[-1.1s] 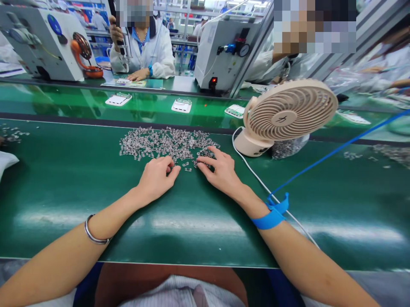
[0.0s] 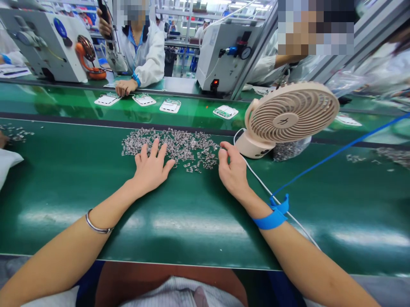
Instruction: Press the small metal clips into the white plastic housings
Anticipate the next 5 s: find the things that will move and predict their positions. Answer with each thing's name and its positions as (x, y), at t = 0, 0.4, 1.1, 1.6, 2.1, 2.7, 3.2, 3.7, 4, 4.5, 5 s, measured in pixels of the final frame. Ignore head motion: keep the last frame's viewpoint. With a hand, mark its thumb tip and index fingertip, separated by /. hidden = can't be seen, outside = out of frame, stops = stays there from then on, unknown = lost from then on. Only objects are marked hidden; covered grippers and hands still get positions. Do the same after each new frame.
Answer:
white plastic housing: hidden hidden (360, 214) (360, 214) (283, 184) (189, 198) (185, 198) (197, 208) (210, 215) (181, 180) (182, 179)
small metal clip: hidden hidden hidden hidden hidden hidden (192, 176) (206, 168) (213, 163) (201, 178) (193, 169)
left hand: (172, 159)/(165, 146) (168, 158)/(155, 145) (159, 150)/(146, 140) (121, 143)/(117, 142) (166, 177)/(164, 184) (185, 172)/(183, 179) (188, 173)/(190, 177) (187, 193)/(186, 186) (205, 205)/(213, 188) (183, 184)/(173, 176) (198, 202)/(189, 178)
right hand: (221, 151)/(216, 143) (204, 154)/(202, 151) (206, 156)/(206, 153) (221, 156)/(223, 147) (275, 190)/(295, 184) (191, 208)/(195, 177) (197, 179)/(194, 184) (211, 169)/(208, 172) (218, 161)/(219, 161) (205, 178)/(203, 182) (197, 169)/(194, 174)

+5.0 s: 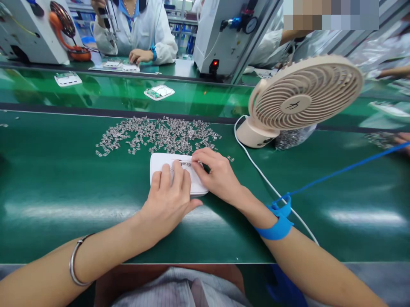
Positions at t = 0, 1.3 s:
right hand: (195, 162)/(191, 168) (199, 173)/(187, 171)

